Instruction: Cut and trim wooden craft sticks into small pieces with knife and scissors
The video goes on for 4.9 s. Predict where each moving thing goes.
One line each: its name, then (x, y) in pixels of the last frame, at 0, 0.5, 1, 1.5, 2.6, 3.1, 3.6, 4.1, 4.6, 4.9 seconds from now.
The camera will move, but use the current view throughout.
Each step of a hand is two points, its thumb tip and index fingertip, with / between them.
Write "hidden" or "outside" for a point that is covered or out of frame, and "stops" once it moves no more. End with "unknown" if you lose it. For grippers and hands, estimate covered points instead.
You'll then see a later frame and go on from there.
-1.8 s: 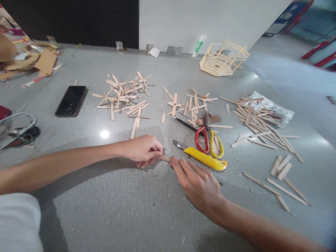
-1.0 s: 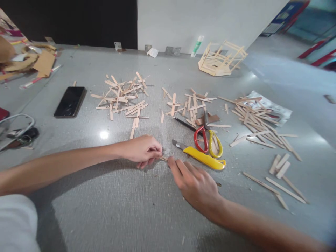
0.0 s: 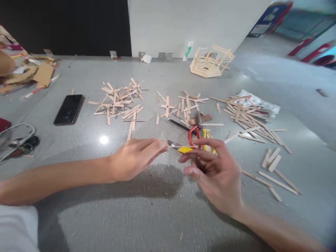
wooden craft stick: (168, 147) (182, 165) (184, 168) (182, 167) (162, 155) stops
slim gold and black craft knife: (211, 177) (210, 171) (206, 173) (209, 170) (213, 180) stops
left hand: (161, 150)/(164, 152) (173, 170)/(175, 167) (166, 169)/(177, 174) (176, 172)/(176, 174) (160, 156)/(150, 165) stops
right hand: (181, 165)/(189, 145) (188, 165)/(191, 164) (185, 170)/(188, 169) (188, 167)/(190, 165) (182, 166)/(165, 155) (181, 165)/(167, 155) (181, 165)/(168, 154) (180, 164)/(168, 155) stops

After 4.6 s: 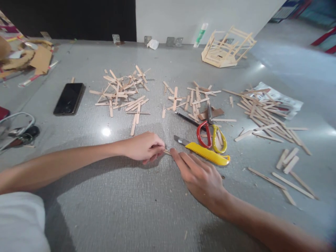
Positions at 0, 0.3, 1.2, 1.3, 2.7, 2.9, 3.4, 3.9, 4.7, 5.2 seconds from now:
wooden craft stick: (167, 152) (167, 153) (166, 155) (166, 156) (162, 172) stops
slim gold and black craft knife: (223, 177) (224, 178) (220, 169) (220, 168) (214, 172) (214, 172) (213, 170) (213, 169) (207, 159) (208, 164)
left hand: (166, 151)/(154, 161) (166, 151)/(155, 161) (165, 153)/(153, 160) (165, 152)/(153, 160) (159, 163)/(146, 168) stops
right hand: (186, 160)/(173, 151) (185, 160)/(173, 151) (180, 160)/(172, 154) (180, 160)/(172, 155) (172, 169)/(168, 167) (172, 169)/(168, 167) (170, 169)/(166, 165) (170, 170)/(166, 168) (169, 167)/(168, 169) (167, 167)/(167, 168)

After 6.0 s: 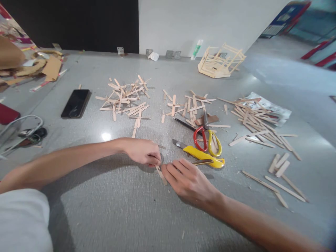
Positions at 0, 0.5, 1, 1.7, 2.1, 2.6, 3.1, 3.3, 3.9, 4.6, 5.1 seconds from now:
wooden craft stick: (160, 174) (181, 124) (190, 134) (169, 131) (170, 134) (171, 137) (171, 139) (172, 139) (173, 140) (174, 142) (174, 142)
slim gold and black craft knife: (201, 163) (189, 153) (178, 145) (173, 141) (173, 144) (174, 149) (177, 155) (185, 168) (193, 168) (186, 169) (178, 154)
left hand: (156, 165)/(145, 165) (167, 131)/(162, 146) (173, 143)/(179, 147) (165, 136)/(162, 147) (165, 141)/(164, 151) (164, 144)/(162, 152) (163, 146)/(160, 153) (163, 147)/(161, 154) (164, 147)/(160, 156) stops
right hand: (166, 171)/(165, 170) (201, 153)/(185, 139) (189, 157)/(174, 148) (185, 151)/(174, 141) (182, 153)/(175, 142) (174, 153)/(170, 151) (172, 151)/(164, 151) (174, 150)/(164, 151) (177, 149)/(174, 160) (175, 152)/(165, 150) (176, 155)/(168, 160)

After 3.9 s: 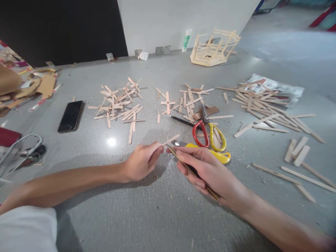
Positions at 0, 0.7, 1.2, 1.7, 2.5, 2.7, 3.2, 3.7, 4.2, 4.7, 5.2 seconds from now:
wooden craft stick: (170, 141) (171, 143) (171, 144) (172, 145) (171, 145) (173, 143) (174, 163) (185, 163) (185, 164) (180, 166) (180, 163)
slim gold and black craft knife: (192, 171) (186, 171) (176, 156) (181, 158) (198, 170) (204, 152) (199, 156) (211, 155) (214, 156) (200, 158) (204, 158)
left hand: (161, 150)/(158, 159) (162, 152)/(160, 160) (162, 152)/(159, 161) (163, 152)/(161, 161) (162, 152)/(158, 161) (163, 152)/(162, 163) (170, 163)/(170, 181) (169, 164)/(185, 164) (171, 167)/(175, 168) (169, 165)/(171, 171) (170, 168)/(166, 170)
right hand: (172, 151)/(172, 163) (172, 154)/(162, 153) (174, 157)/(168, 163) (172, 157)/(167, 165) (176, 152)/(178, 163) (190, 144)/(187, 144) (179, 157)/(183, 165) (191, 153)/(201, 177) (194, 153)/(201, 177) (185, 155)/(194, 177) (187, 155)/(199, 177)

